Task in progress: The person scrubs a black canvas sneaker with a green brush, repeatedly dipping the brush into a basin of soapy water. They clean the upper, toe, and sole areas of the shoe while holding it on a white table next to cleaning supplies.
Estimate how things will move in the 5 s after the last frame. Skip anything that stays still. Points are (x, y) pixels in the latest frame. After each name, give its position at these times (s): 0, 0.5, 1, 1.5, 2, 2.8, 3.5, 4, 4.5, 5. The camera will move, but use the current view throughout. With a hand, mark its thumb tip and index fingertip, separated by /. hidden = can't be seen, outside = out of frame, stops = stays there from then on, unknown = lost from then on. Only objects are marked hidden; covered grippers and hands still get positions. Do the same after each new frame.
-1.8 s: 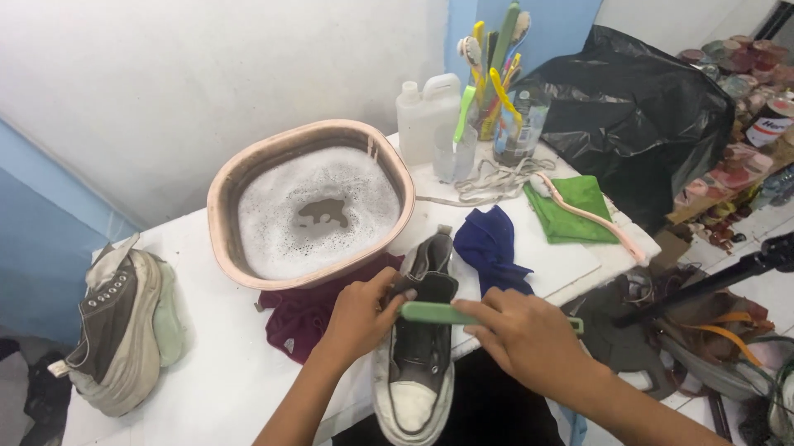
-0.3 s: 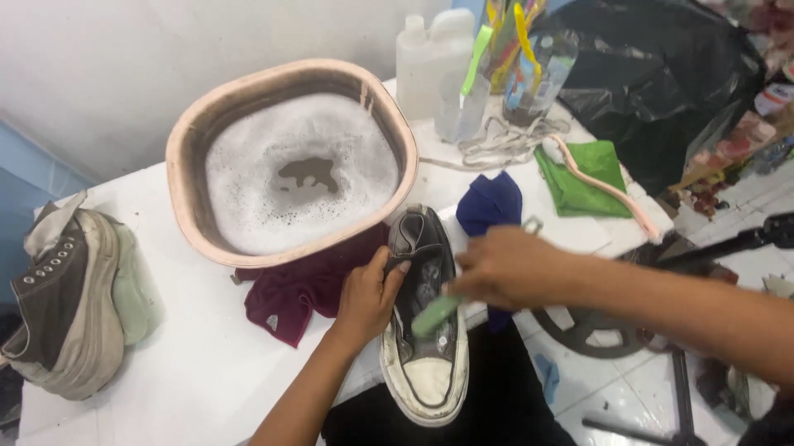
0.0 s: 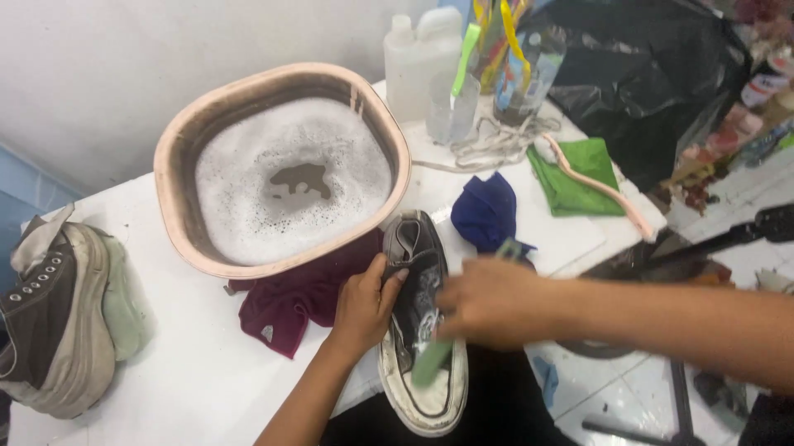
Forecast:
green scrubbing brush: (462, 316) (461, 317) (475, 277) (476, 233) (467, 230) (455, 231) (450, 251) (511, 257) (481, 274) (462, 311)
left hand: (402, 270)/(392, 286) (402, 267)/(392, 283) (398, 267)/(390, 282) (397, 269)/(391, 285) (389, 270)/(393, 270) (376, 262)/(392, 278) (374, 261)/(386, 292) (382, 282)/(376, 282) (406, 248)/(409, 255) (401, 263)/(418, 237)
right hand: (454, 334)/(449, 335) (466, 336)/(457, 333) (476, 298)/(467, 294) (478, 251)/(470, 250) (450, 235)/(444, 240) (441, 247)/(430, 236) (437, 270)/(434, 259) (503, 275)/(484, 254) (461, 288)/(464, 275) (446, 331)/(463, 313)

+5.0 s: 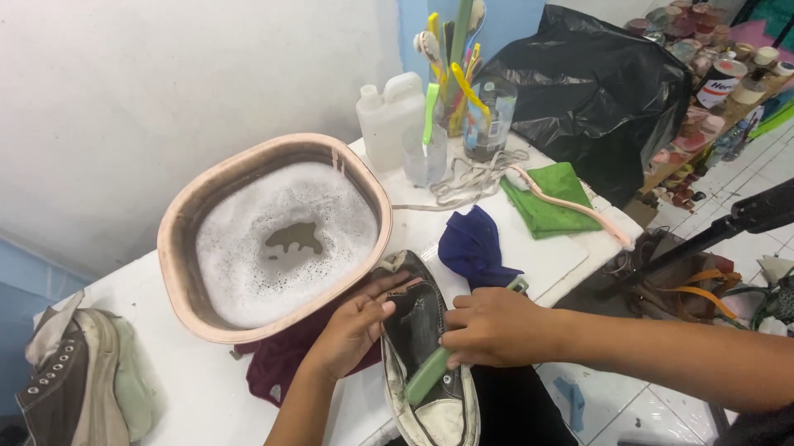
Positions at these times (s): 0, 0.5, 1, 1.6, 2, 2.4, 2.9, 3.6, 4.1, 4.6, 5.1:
black canvas sneaker: (426, 359) (425, 353) (426, 349) (429, 335) (424, 318) (424, 316) (419, 326) (425, 347) stops
green scrubbing brush: (460, 342) (459, 322) (461, 332) (567, 72) (515, 68) (503, 103) (521, 62) (561, 109) (504, 239) (451, 300) (441, 282)
left hand: (395, 304)/(409, 276) (397, 296)/(409, 280) (397, 294)/(409, 281) (407, 306)/(408, 276) (404, 301)/(407, 280) (404, 300)/(405, 279) (395, 299)/(394, 303) (391, 298)/(404, 291) (393, 296)/(394, 298) (397, 297)/(390, 314) (392, 298)/(397, 303)
right hand: (447, 364)/(461, 344) (442, 340)/(452, 330) (446, 356)/(458, 336) (548, 86)/(553, 68) (508, 68)/(506, 71) (503, 98)/(489, 86) (527, 55)/(528, 68) (559, 97)/(557, 120) (500, 238)/(503, 229) (437, 311)/(460, 287) (425, 305)/(450, 275)

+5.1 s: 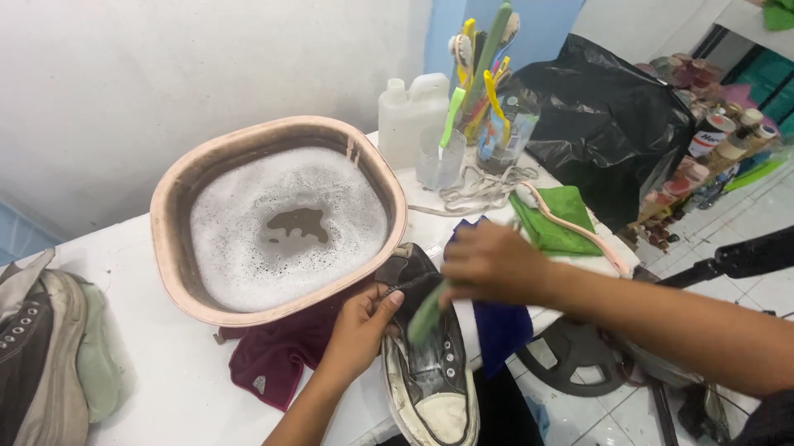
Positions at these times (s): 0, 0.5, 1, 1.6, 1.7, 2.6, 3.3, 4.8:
green scrubbing brush: (454, 285) (449, 276) (447, 249) (456, 315) (461, 265) (468, 319) (480, 327) (496, 321)
left hand: (399, 296)/(402, 302) (386, 289)/(410, 286) (362, 280)/(383, 285) (360, 274)/(408, 280) (379, 280)/(412, 284) (398, 291)/(410, 287) (400, 291)/(411, 290) (403, 296)/(414, 293)
right hand: (437, 307)/(464, 279) (434, 294)/(461, 266) (428, 266)/(463, 239) (439, 337)/(465, 305) (448, 275)/(478, 255) (461, 346)/(467, 313) (472, 353)/(480, 313) (484, 327)/(500, 317)

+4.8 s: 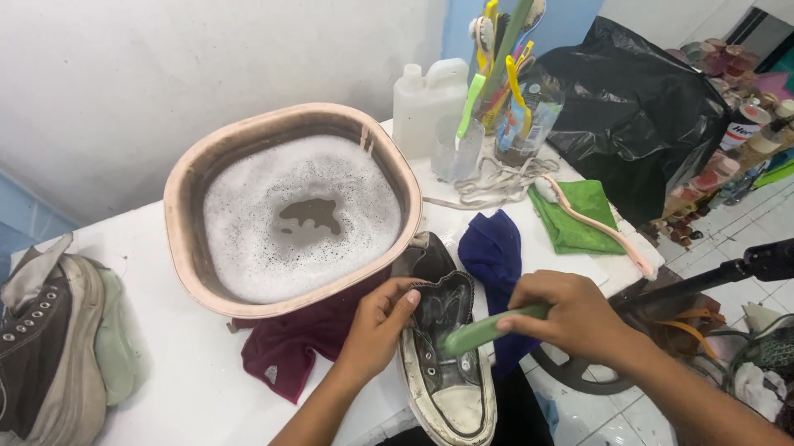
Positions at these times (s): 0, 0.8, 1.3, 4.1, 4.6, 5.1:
black canvas sneaker: (445, 342) (449, 336) (498, 353) (381, 341) (383, 343) (384, 351)
green scrubbing brush: (511, 322) (548, 360) (538, 390) (536, 112) (586, 78) (598, 101)
left hand: (416, 292)/(427, 289) (383, 310)/(405, 283) (446, 314)/(444, 311) (318, 370)/(320, 388) (315, 370)/(319, 381) (318, 374)/(320, 381)
right hand: (498, 327)/(515, 318) (550, 340)/(551, 366) (537, 372)/(542, 397) (547, 94)/(534, 102) (583, 79)/(586, 84) (605, 103)/(606, 97)

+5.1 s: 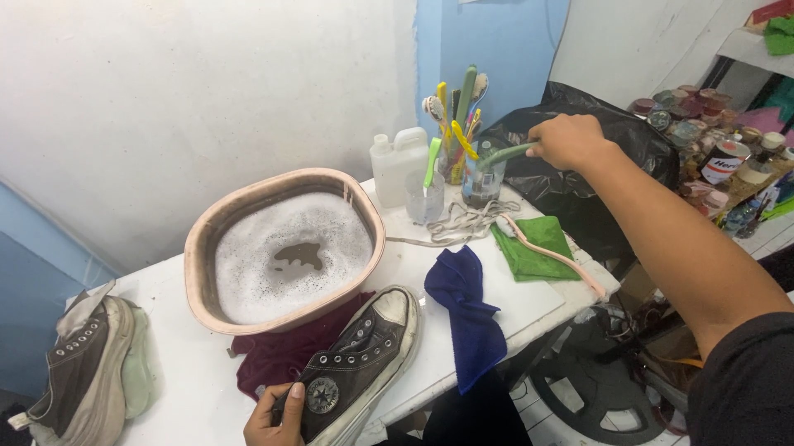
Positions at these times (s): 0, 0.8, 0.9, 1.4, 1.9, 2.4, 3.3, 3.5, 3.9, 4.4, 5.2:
green scrubbing brush: (526, 149) (472, 253) (428, 328) (439, 319) (401, 356) (385, 386) (385, 383) (401, 363) (399, 354) (414, 332) (394, 351)
left hand: (299, 384)/(301, 392) (285, 394)/(300, 397) (284, 396)/(302, 397) (281, 405)/(297, 405) (285, 413)/(303, 401) (285, 411)/(304, 403) (308, 418)/(322, 409) (306, 416)/(321, 411) (309, 417)/(320, 407) (310, 417)/(319, 395) (306, 417)/(321, 415)
right hand: (530, 150)/(534, 145) (465, 249)/(470, 257) (418, 328)/(433, 320) (426, 322)/(441, 316) (389, 364)/(406, 346) (377, 379)/(391, 388) (394, 396)/(377, 375) (407, 362)/(396, 342) (415, 361)/(354, 339) (438, 342)/(377, 311) (386, 380)/(379, 351)

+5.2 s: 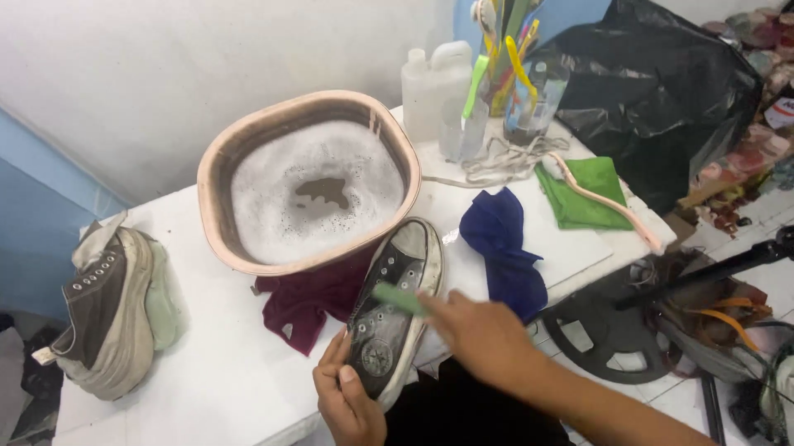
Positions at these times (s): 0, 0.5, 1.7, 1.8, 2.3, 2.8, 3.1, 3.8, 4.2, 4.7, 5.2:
green scrubbing brush: (432, 311) (428, 342) (441, 318) (412, 382) (407, 370) (400, 367) (414, 367) (435, 347) (436, 354) (469, 288) (431, 357)
right hand: (424, 341)/(416, 310) (431, 348)/(407, 325) (440, 329)/(428, 299) (421, 394)/(399, 365) (418, 385)/(395, 351) (410, 382)/(391, 353) (421, 381)/(402, 348) (443, 344)/(430, 319) (443, 367)/(425, 342) (464, 296)/(458, 270) (432, 369)/(418, 341)

